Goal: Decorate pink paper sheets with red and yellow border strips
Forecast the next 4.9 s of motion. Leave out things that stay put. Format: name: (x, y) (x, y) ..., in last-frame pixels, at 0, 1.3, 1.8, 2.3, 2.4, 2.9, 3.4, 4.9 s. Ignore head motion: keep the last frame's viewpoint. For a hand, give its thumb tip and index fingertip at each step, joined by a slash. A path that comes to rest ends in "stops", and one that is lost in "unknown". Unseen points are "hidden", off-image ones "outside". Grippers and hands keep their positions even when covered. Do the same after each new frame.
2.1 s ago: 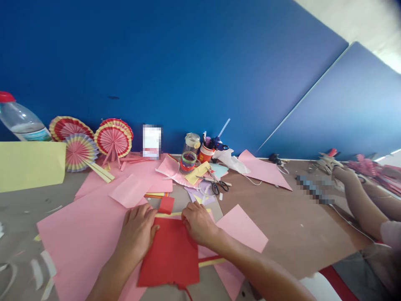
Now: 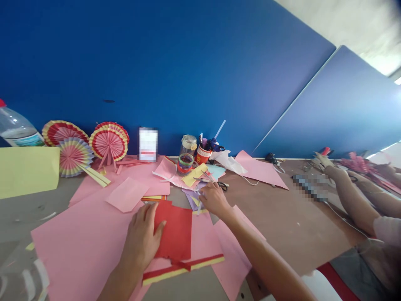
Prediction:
roll of double-sided tape: (204, 189) (167, 205) (168, 204) (167, 207) (171, 207) (168, 207) (178, 199) (181, 202)
left hand: (159, 218)/(157, 203) (158, 209)/(159, 211) (161, 209)/(161, 210) (171, 220)/(170, 223) (173, 223)/(174, 225) (163, 211)/(164, 212) (165, 215)/(162, 202) (171, 226)/(177, 207)
right hand: (202, 195)/(201, 195) (182, 215)/(176, 210) (182, 201)/(178, 204) (174, 219)/(167, 214) (173, 221)/(166, 216) (174, 215)/(169, 220) (178, 213)/(175, 216) (180, 213)/(178, 221)

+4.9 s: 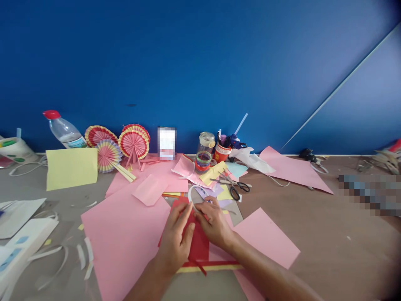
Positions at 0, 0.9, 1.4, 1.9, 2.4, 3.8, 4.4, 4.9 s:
roll of double-sided tape: (199, 200) (191, 204) (192, 202) (196, 200) (199, 196) (208, 190) (215, 185) (234, 168)
strip of white double-sided tape: hidden hidden hidden hidden (186, 210) (184, 199) (158, 198) (157, 198)
left hand: (190, 223)/(195, 205) (183, 219)/(184, 200) (185, 222)/(188, 203) (180, 215)/(183, 215) (175, 210)/(175, 212) (150, 199)/(146, 199) (154, 201)/(152, 201) unknown
right hand: (198, 211)/(197, 218) (195, 219)/(195, 226) (196, 215)/(196, 222) (197, 212)/(194, 214) (199, 210)/(197, 213) (215, 200)/(207, 199) (218, 195)/(213, 198) (235, 177)/(231, 177)

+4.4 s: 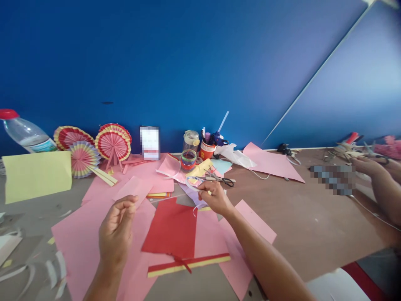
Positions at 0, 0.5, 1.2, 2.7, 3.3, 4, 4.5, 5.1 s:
red paper sheet: (172, 228) (172, 228) (166, 230) (197, 177) (206, 168) (202, 183) (202, 183) (193, 193)
roll of double-sided tape: (197, 183) (215, 165) (202, 178) stops
strip of white double-sided tape: (139, 201) (137, 202) (133, 202) (142, 211) (149, 208) (166, 230) (182, 216) (156, 242)
small red paper piece: (169, 201) (169, 201) (169, 201) (168, 203) (186, 175) (187, 179) stops
right hand: (202, 193)/(198, 196) (219, 174)/(215, 174) (183, 212)/(184, 207) (172, 202)/(168, 195) (190, 177)/(186, 171) (189, 232)/(180, 222) (204, 213)/(200, 213) (198, 183)/(201, 172)

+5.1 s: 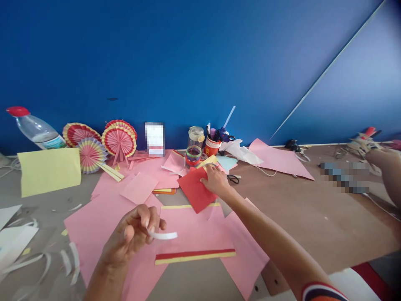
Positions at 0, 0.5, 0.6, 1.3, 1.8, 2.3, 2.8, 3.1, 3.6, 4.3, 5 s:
red paper sheet: (197, 189) (202, 164) (206, 150) (190, 130) (173, 143) (167, 157) stops
strip of white double-sided tape: (164, 236) (163, 237) (164, 236) (170, 229) (172, 229) (170, 237) (177, 220) (172, 217) (155, 217) (167, 221) (184, 205)
left hand: (129, 230)/(144, 228) (132, 228)/(147, 228) (132, 227)/(146, 229) (145, 222)/(157, 224) (148, 223)/(159, 225) (142, 229)/(155, 229) (143, 220)/(153, 218) (135, 217)/(146, 214) (129, 218)/(142, 215) (144, 221)/(156, 219) (160, 199)/(169, 198)
right hand: (203, 179)/(205, 169) (216, 153)/(214, 151) (225, 141)/(223, 140) (207, 124)/(202, 120) (171, 137)/(176, 127) (186, 238)/(168, 219) (203, 224)/(202, 220) (212, 189)/(209, 189) (227, 178)/(221, 177) (204, 179)/(196, 167) (193, 221)/(177, 208)

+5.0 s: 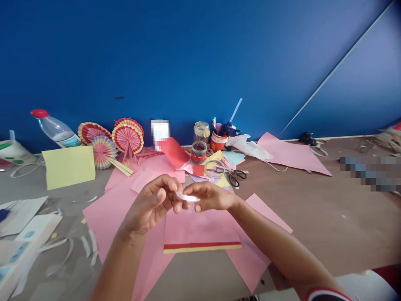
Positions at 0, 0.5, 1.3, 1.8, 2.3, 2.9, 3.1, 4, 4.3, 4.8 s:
strip of white double-sided tape: (189, 198) (188, 190) (191, 201) (191, 205) (192, 206) (196, 203) (196, 203) (194, 202) stops
left hand: (164, 191)/(174, 191) (161, 184)/(162, 187) (166, 202)/(165, 204) (161, 200)/(159, 202) (162, 199)/(150, 193) (164, 207)/(162, 201) (165, 209)/(164, 202) (166, 203)/(167, 198) stops
right hand: (197, 214)/(182, 201) (212, 195)/(211, 197) (220, 202)/(218, 200) (220, 206)/(219, 198) (222, 210)/(221, 206) (225, 200)/(222, 194) (225, 200)/(223, 194) (221, 200)/(218, 194) stops

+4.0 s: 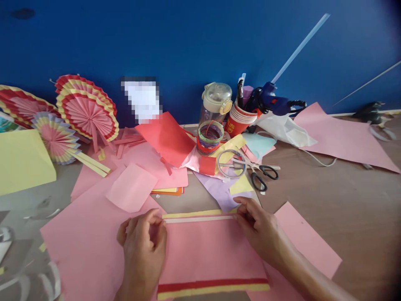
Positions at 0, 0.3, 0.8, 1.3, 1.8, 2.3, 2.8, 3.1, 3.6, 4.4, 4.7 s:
strip of white double-sided tape: (200, 219) (199, 218) (199, 217) (199, 216) (199, 217) (198, 217) (199, 216) (201, 216) (199, 221) (202, 243) (198, 257)
pink sheet with red and yellow borders: (207, 251) (207, 251) (207, 251) (207, 251) (207, 251) (207, 251) (207, 251) (207, 251) (207, 251) (202, 275) (209, 285)
left hand: (159, 222)/(159, 215) (159, 221)/(161, 215) (160, 221)/(163, 214) (160, 223)/(165, 216) (159, 222)/(164, 215) (158, 221)/(161, 216) (161, 219)/(161, 214) (161, 219)/(161, 213) (161, 227)/(164, 218) (160, 245)/(156, 225) (167, 246)/(165, 229)
right hand: (240, 214)/(234, 203) (239, 213)/(233, 202) (239, 212)/(233, 201) (239, 213)/(233, 201) (237, 212)/(232, 201) (237, 212)/(233, 200) (241, 209)/(235, 197) (247, 207)/(240, 205) (243, 216)/(235, 212) (238, 208)/(228, 195) (227, 255)/(212, 225)

